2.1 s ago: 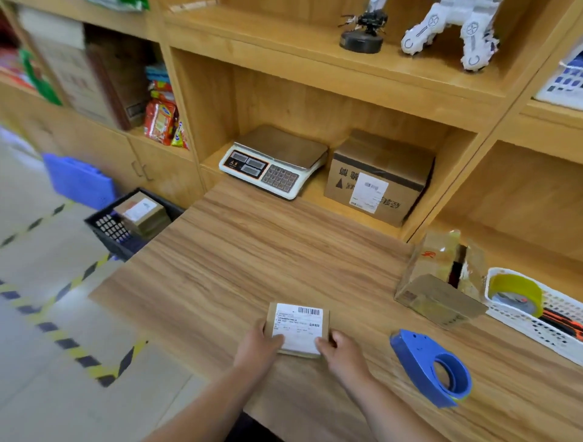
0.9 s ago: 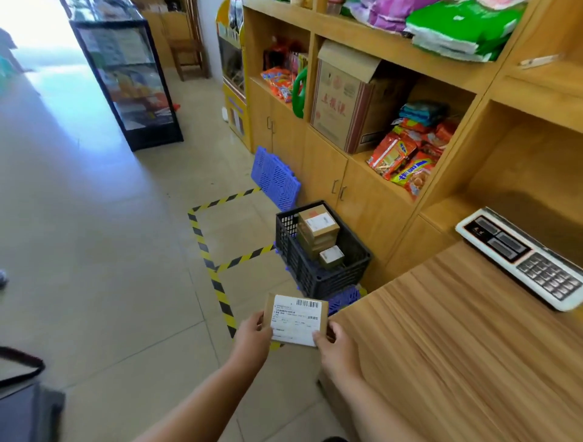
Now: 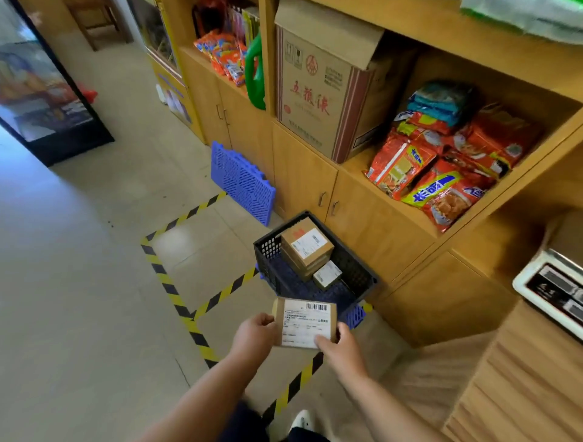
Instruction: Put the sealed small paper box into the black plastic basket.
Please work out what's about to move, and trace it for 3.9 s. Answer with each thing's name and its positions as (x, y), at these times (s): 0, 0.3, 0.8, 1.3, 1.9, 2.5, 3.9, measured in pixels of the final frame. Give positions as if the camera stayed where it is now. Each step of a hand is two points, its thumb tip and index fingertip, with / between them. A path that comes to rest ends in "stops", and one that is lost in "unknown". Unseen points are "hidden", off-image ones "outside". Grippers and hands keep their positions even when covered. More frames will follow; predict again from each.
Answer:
small flat paper box with white label: (305, 324) (318, 286) (322, 262) (327, 274) (326, 269) stops
left hand: (274, 324)/(282, 325) (294, 278)/(296, 281) (309, 256)/(305, 256) (321, 275)/(318, 275) (326, 276)/(319, 275) (322, 263)/(327, 258) (429, 294)/(439, 289)
right hand: (314, 338)/(320, 332) (325, 292)/(334, 285) (330, 262)/(341, 257) (333, 273)/(343, 267) (330, 271)/(336, 261) (336, 265)/(337, 257) (459, 327)/(458, 319)

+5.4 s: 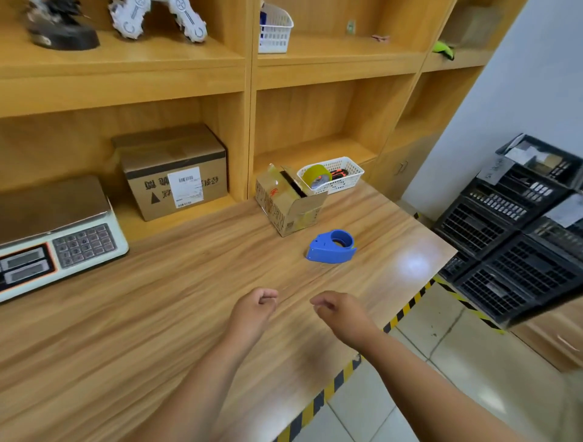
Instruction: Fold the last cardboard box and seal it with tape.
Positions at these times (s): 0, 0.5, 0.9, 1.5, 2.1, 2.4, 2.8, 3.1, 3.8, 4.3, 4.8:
brown cardboard box with red mark and old tape: (290, 200) (290, 200) (287, 200) (270, 213) (228, 279) (233, 283) (240, 280) (236, 280) (242, 294) (254, 302) (250, 304)
left hand: (273, 302)/(280, 296) (275, 242)/(281, 237) (301, 202)/(291, 191) (293, 206)/(292, 209) (288, 251)/(288, 253) (261, 259)/(248, 244) (264, 258)/(258, 261) (271, 265)/(265, 263) (299, 289)/(282, 283) (247, 276)/(229, 261) (215, 255)/(212, 266)
right hand: (317, 306)/(310, 302) (319, 233)/(310, 233) (332, 195)/(321, 185) (314, 197)/(308, 197) (278, 226)/(262, 211) (274, 234)/(271, 223) (282, 234)/(274, 227) (277, 242)/(271, 227) (296, 253)/(282, 236) (308, 260)/(292, 243) (293, 289)/(282, 267)

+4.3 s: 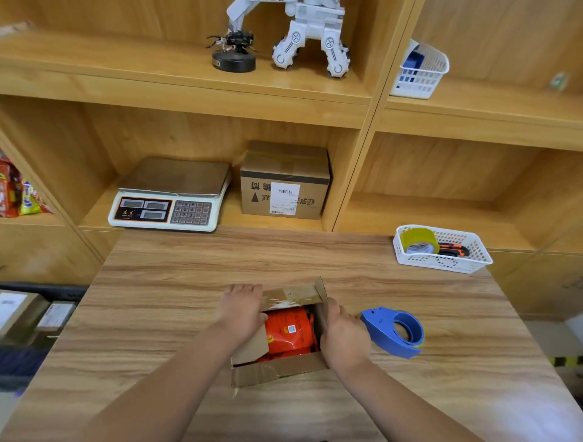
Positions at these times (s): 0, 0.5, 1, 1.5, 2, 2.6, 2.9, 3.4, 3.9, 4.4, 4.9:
brown cardboard box with red mark and old tape: (280, 335) (272, 333) (270, 326) (274, 334) (276, 334) (284, 340) (264, 336) stops
left hand: (267, 309)/(262, 285) (250, 272)/(240, 281) (247, 278)/(248, 287) (260, 307)/(258, 310) (256, 331)/(258, 313) (269, 339)/(260, 320) (269, 317)/(251, 292) (281, 319)/(258, 289) (277, 318)/(259, 290) (273, 318)/(258, 289) (272, 317)/(257, 288)
right hand: (336, 332)/(331, 302) (301, 352)/(306, 321) (280, 341)/(295, 321) (297, 336)/(310, 302) (300, 332)/(333, 298) (311, 322)/(330, 320) (296, 342)/(317, 354) (376, 334)/(389, 318) (296, 312)/(299, 290) (290, 309)/(294, 301) (310, 302)/(305, 296)

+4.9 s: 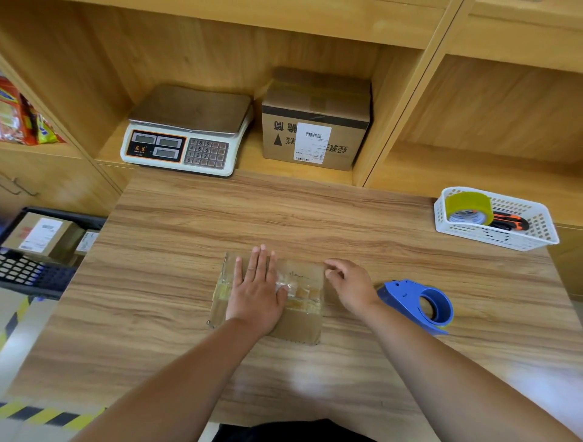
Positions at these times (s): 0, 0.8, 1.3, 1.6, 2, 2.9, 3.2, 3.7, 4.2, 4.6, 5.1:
blue tape dispenser: (416, 305) (397, 303) (360, 273) (358, 275) (355, 277) (364, 282) (372, 287) (366, 289) (347, 269) (349, 261) (412, 301)
strip of clear tape: hidden hidden hidden hidden hidden (309, 245) (306, 245) (301, 244) (312, 245) (321, 241) (316, 244)
left hand: (283, 281)/(269, 248) (270, 271)/(268, 246) (324, 273)/(318, 230) (335, 285)/(335, 243) (313, 260)/(326, 235) (298, 228)/(297, 239) (286, 221)/(285, 230) (279, 218)/(278, 228) (297, 229)/(302, 237) (307, 254)/(315, 261) (297, 242)/(312, 235)
right hand: (327, 269)/(322, 261) (404, 310)/(407, 300) (374, 296)/(375, 276) (373, 295)/(375, 274) (372, 298)/(372, 275) (363, 310)/(373, 268) (374, 318)/(381, 274) (364, 323)/(380, 274) (359, 304)/(375, 285) (353, 279)/(371, 267) (415, 305)/(409, 285)

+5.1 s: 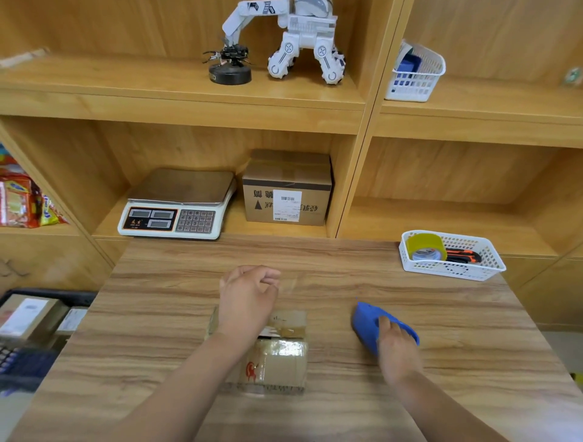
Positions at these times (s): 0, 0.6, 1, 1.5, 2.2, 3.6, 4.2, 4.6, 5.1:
strip of clear tape: (288, 283) (286, 286) (283, 291) (279, 283) (283, 309) (281, 317) stops
left hand: (272, 283)/(283, 276) (269, 285)/(275, 277) (265, 290)/(269, 282) (264, 286)/(268, 281) (264, 308)/(272, 305) (261, 310)/(263, 301) stops
right hand: (387, 335)/(380, 318) (299, 291)/(299, 280) (299, 288)/(300, 286) (295, 287)/(298, 290) (299, 307)/(298, 310) (295, 311)/(298, 308) (297, 312)/(310, 308) stops

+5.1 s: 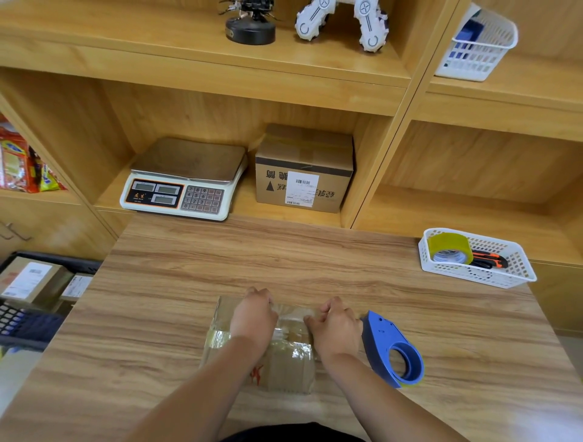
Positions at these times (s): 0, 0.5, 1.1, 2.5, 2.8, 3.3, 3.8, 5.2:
left hand: (267, 308)/(268, 298) (295, 343)/(298, 306) (284, 332)/(278, 296) (274, 341)/(272, 288) (288, 341)/(277, 286) (273, 309)/(272, 307) (270, 337)/(267, 327) (266, 352)/(278, 333)
right hand: (308, 314)/(321, 310) (306, 314)/(312, 311) (292, 303)/(304, 306) (313, 343)/(323, 312) (314, 328)/(324, 307) (301, 326)/(306, 303) (301, 318)/(300, 305) (315, 331)/(306, 315)

